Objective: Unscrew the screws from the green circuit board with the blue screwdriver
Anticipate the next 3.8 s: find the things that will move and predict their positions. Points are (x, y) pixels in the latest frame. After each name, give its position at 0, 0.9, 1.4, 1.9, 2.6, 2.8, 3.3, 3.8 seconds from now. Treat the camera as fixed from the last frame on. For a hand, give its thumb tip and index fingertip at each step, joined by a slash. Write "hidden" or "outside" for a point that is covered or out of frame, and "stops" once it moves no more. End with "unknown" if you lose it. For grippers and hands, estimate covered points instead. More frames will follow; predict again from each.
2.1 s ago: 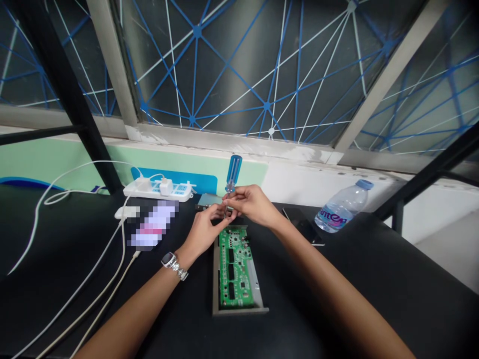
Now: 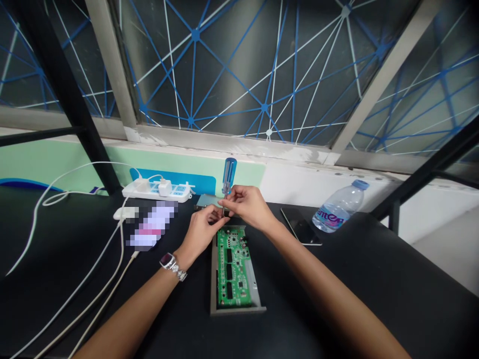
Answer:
left hand: (229, 218)/(224, 219) (225, 217)/(231, 217) (225, 217)/(232, 217) (226, 218)/(233, 218) (226, 219)/(227, 225) (223, 218)/(227, 216) (190, 230)/(191, 232) (208, 220)/(207, 223)
right hand: (219, 203)/(229, 203) (226, 196)/(231, 196) (223, 193)/(233, 192) (222, 196)/(232, 195) (219, 192)/(238, 194) (221, 192)/(236, 192) (220, 191)/(230, 191) (224, 187)/(233, 185)

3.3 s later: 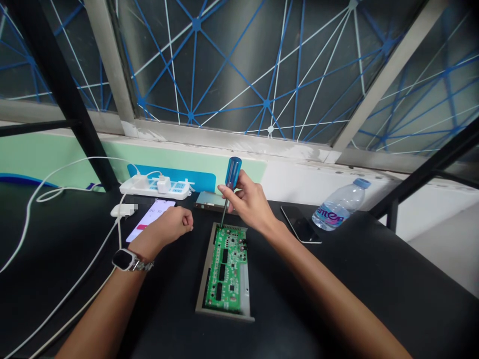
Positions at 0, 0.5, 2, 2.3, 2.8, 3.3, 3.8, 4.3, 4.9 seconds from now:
blue-handled screwdriver: (231, 183) (235, 180) (305, 227) (309, 226) (300, 185) (252, 184) (250, 183) (252, 185) (248, 182)
left hand: (189, 227)/(190, 230) (208, 218)/(207, 221) (234, 220)/(232, 227) (235, 220)/(233, 226) (236, 224)/(237, 228) (216, 231)/(233, 229) (216, 229)/(230, 226) (247, 220)/(245, 215) (248, 213)/(251, 219)
right hand: (221, 189)/(231, 189) (225, 184)/(234, 183) (291, 220)/(297, 223) (294, 220)/(302, 220) (281, 187)/(290, 185) (245, 195)/(250, 190) (245, 191)/(249, 188) (243, 193)/(248, 190) (243, 202)/(240, 198)

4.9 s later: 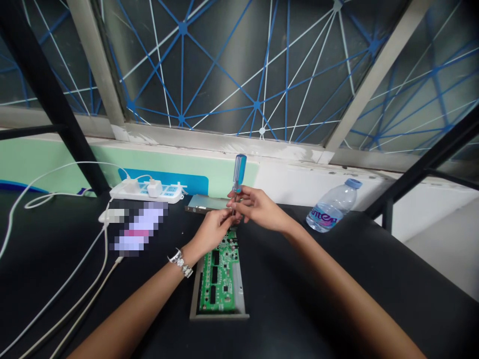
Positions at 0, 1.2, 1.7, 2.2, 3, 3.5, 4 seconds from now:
right hand: (232, 205)/(229, 201) (234, 207)/(229, 206) (230, 202)/(239, 205) (232, 206)/(232, 208) (230, 205)/(236, 203) (235, 198)/(247, 197) (238, 200)/(242, 198)

